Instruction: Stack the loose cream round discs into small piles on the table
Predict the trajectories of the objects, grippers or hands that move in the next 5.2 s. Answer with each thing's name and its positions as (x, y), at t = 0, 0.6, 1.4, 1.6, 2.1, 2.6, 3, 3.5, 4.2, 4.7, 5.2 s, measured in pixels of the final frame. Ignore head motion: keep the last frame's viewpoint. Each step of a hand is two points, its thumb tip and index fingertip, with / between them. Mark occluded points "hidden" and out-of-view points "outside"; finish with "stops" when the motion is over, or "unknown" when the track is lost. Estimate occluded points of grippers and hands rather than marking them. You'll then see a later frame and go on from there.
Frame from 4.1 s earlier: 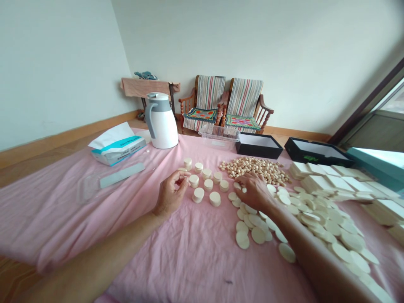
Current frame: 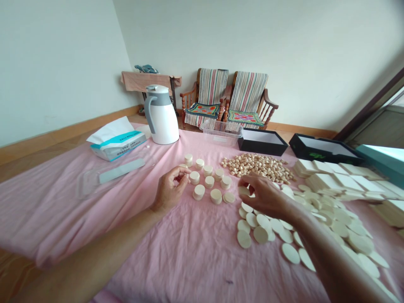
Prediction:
cream round disc: (244, 191) (230, 197) (229, 195) (229, 195) (229, 195) (229, 195) hidden hidden hidden hidden hidden
cream round disc: hidden hidden hidden (251, 181) (243, 183) (242, 183) (230, 193) (229, 194) (229, 194) hidden hidden
cream round disc: hidden hidden hidden hidden hidden hidden hidden hidden (249, 187) (230, 192) (229, 192)
right hand: (247, 195)/(243, 193) (230, 196)/(236, 200) (254, 183)/(252, 181) (251, 181)/(247, 181) (250, 184)/(248, 182) (245, 188)/(240, 183) (236, 198)/(230, 193) (251, 184)/(245, 180) (249, 187)/(246, 185) (236, 198)/(226, 190) (237, 191)/(228, 186)

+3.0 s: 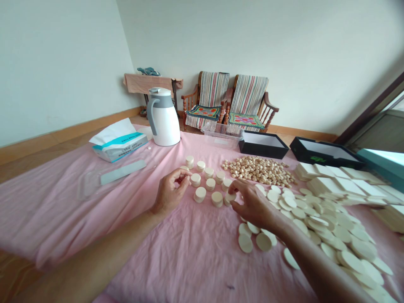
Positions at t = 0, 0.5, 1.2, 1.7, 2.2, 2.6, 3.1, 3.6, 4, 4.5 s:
cream round disc: hidden hidden (250, 190) (231, 195) stops
left hand: (189, 178)/(192, 177) (190, 178)/(192, 177) (190, 178)/(192, 177) (190, 178)/(192, 177) (191, 181)/(193, 177) (205, 222)/(216, 215) (206, 222)/(217, 213) (204, 193)/(209, 186) (188, 174)/(189, 168) (197, 190)/(202, 186)
right hand: (237, 201)/(232, 196) (253, 187)/(247, 183) (250, 190)/(248, 188) (237, 201)/(227, 192) (238, 194)/(229, 189) (245, 186)/(236, 184) (248, 184)/(239, 182) (256, 188)/(248, 185) (255, 196)/(250, 192) (251, 197)/(244, 193)

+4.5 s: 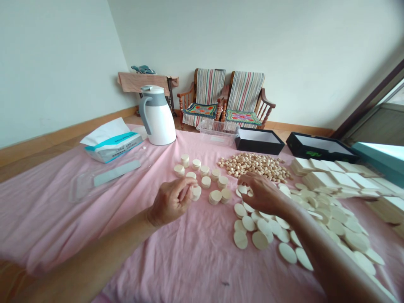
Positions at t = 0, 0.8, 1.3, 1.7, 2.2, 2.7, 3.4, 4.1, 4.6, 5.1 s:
cream round disc: (243, 189) (225, 194) (224, 193) (224, 193) hidden hidden hidden hidden hidden hidden
cream round disc: hidden hidden (237, 197) (236, 189) (227, 192) stops
cream round disc: hidden hidden hidden hidden hidden hidden (238, 190) (231, 183) stops
left hand: (191, 189)/(196, 185) (203, 209)/(212, 201) (196, 197)/(201, 188) (195, 194)/(199, 185) stops
right hand: (246, 194)/(240, 191) (233, 213)/(223, 209) (241, 201)/(233, 196) (237, 193)/(233, 191) (227, 196)/(227, 196) (228, 194)/(226, 188) (241, 194)/(238, 194) (251, 186)/(247, 182) (243, 184)/(248, 187) (245, 183)/(242, 182)

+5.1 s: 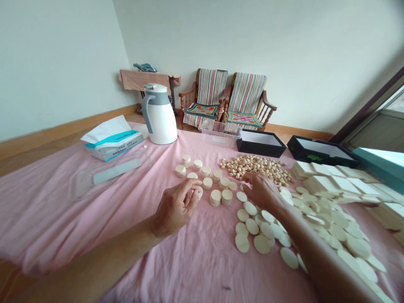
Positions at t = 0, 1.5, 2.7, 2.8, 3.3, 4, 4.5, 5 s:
cream round disc: (242, 196) (242, 196) (240, 181) (239, 181) (239, 184) stops
right hand: (246, 185)/(244, 184) (245, 189)/(244, 187) (237, 181)/(242, 181) (237, 182)/(241, 181) (239, 186)/(236, 182) (238, 188)/(236, 184) (257, 206)/(248, 202) (249, 191)/(243, 188)

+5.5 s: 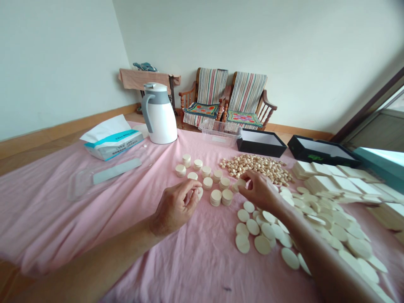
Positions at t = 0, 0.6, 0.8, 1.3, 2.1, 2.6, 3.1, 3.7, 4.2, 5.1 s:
cream round disc: hidden hidden hidden (249, 207) (247, 192) (237, 183) (238, 183) hidden hidden hidden
cream round disc: (243, 215) (243, 215) (243, 215) (243, 215) (243, 215) (243, 215) (240, 213) (240, 182) stops
right hand: (242, 186)/(243, 185) (236, 186)/(240, 184) (235, 188)/(237, 182) (238, 189)/(235, 181) (251, 197)/(245, 193) (244, 189)/(235, 181) (243, 217)/(243, 213) (241, 185)/(238, 181) (256, 185)/(254, 185) (262, 190)/(258, 186)

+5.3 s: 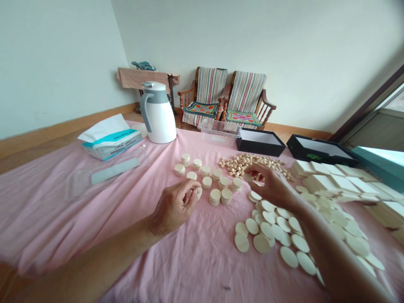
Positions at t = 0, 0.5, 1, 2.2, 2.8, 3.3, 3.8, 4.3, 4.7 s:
cream round disc: (248, 178) (238, 181) stops
cream round disc: hidden hidden (257, 186) (259, 189) (249, 185) (247, 186) hidden hidden hidden
cream round disc: hidden hidden hidden hidden hidden (254, 196) (249, 184) stops
right hand: (253, 182)/(247, 177) (248, 186)/(235, 179) (263, 190)/(252, 184) (253, 190)/(256, 188) (248, 186)/(246, 183) (254, 196)/(256, 192) (255, 189)/(248, 183) (250, 191)/(243, 184) (246, 189)/(245, 185)

